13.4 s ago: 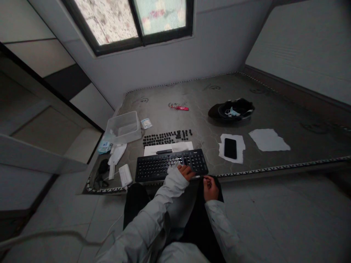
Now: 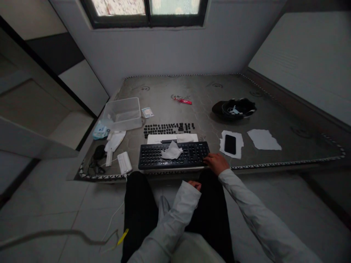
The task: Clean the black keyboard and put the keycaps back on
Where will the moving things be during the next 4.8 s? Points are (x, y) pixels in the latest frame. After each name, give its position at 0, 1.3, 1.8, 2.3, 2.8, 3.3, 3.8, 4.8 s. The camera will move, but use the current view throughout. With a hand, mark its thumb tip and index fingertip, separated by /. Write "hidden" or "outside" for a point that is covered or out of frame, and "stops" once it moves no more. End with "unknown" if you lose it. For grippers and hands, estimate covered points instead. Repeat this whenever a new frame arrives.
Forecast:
wide black keycap: hidden hidden hidden hidden hidden hidden (193, 153) (180, 182)

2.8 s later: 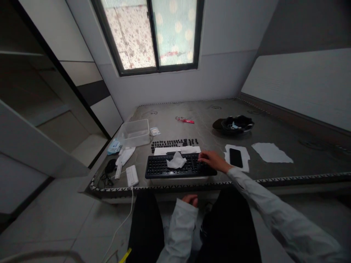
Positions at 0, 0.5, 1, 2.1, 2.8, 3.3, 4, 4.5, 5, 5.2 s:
wide black keycap: hidden hidden (197, 163) (182, 176) (179, 174) (179, 176) (176, 178) (190, 160) (190, 164) (189, 169)
thin metal stabilizer wire: hidden hidden hidden hidden (168, 176) (171, 178) (175, 179) (179, 179) (176, 172) (180, 172)
left hand: (195, 199)/(197, 197) (190, 181)/(190, 180) (182, 180)/(182, 181) (176, 178)/(177, 173) (165, 175)/(164, 171) (169, 178)/(165, 178) (171, 179)/(169, 179) (176, 177)/(173, 180) (173, 172)/(170, 173) (176, 172)/(173, 172)
right hand: (199, 160)/(199, 161) (188, 180)/(189, 182) (193, 163)/(196, 162) (183, 178)/(180, 174) (179, 181)/(183, 173) (178, 183)/(182, 175) (175, 186)/(178, 178) (189, 161)/(188, 158) (189, 167)/(190, 161) (190, 175)/(191, 166)

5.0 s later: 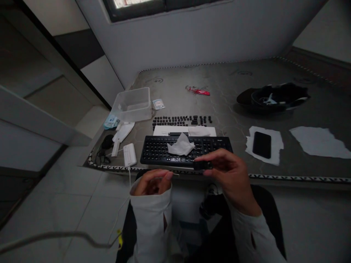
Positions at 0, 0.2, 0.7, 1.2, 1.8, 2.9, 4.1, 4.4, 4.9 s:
wide black keycap: (202, 165) (201, 184) (193, 191) (189, 196) (190, 198) (187, 199) (190, 198) (190, 197) (189, 195)
thin metal stabilizer wire: (175, 174) (181, 184) (182, 187) (183, 195) (188, 195) hidden (190, 194) (190, 194) (187, 191)
left hand: (171, 174)/(166, 174) (174, 183)/(168, 185) (176, 186)/(168, 189) (176, 213)/(176, 203) (177, 219)/(181, 204) (176, 199)/(181, 195) (182, 203)/(183, 200) stops
right hand: (199, 172)/(203, 161) (201, 198)/(205, 179) (195, 205)/(196, 185) (189, 211)/(188, 192) (189, 212)/(185, 194) (189, 209)/(184, 182) (189, 214)/(182, 186) (189, 213)/(185, 191) (189, 209)/(190, 197)

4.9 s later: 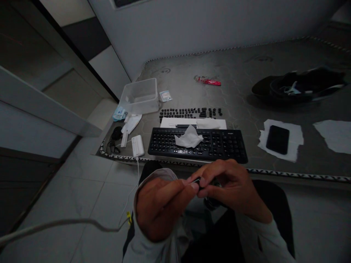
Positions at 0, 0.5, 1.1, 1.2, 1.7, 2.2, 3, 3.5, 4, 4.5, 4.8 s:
wide black keycap: (198, 184) (198, 187) (202, 191) (202, 188) (200, 194) (197, 193) (194, 154) (196, 153) (189, 157) stops
thin metal stabilizer wire: (196, 180) (198, 184) (202, 189) (202, 187) hidden hidden hidden hidden hidden hidden (188, 154)
left hand: (190, 193)/(192, 189) (198, 195)/(197, 195) (198, 198)/(197, 198) (194, 196)/(198, 194) (192, 194)/(200, 187) (187, 194)/(194, 185) (186, 157)/(190, 151) (192, 159)/(197, 152) (186, 151)/(185, 151) (189, 158)/(187, 156) (185, 155)/(185, 151)
right hand: (198, 198)/(200, 187) (202, 201)/(204, 196) (201, 202)/(206, 210) (201, 199)/(202, 210) (203, 195)/(197, 203) (199, 200)/(201, 193) (198, 152)/(194, 150) (196, 147)/(194, 148) (192, 156)/(190, 152) (194, 160)/(189, 153) (195, 158)/(193, 146)

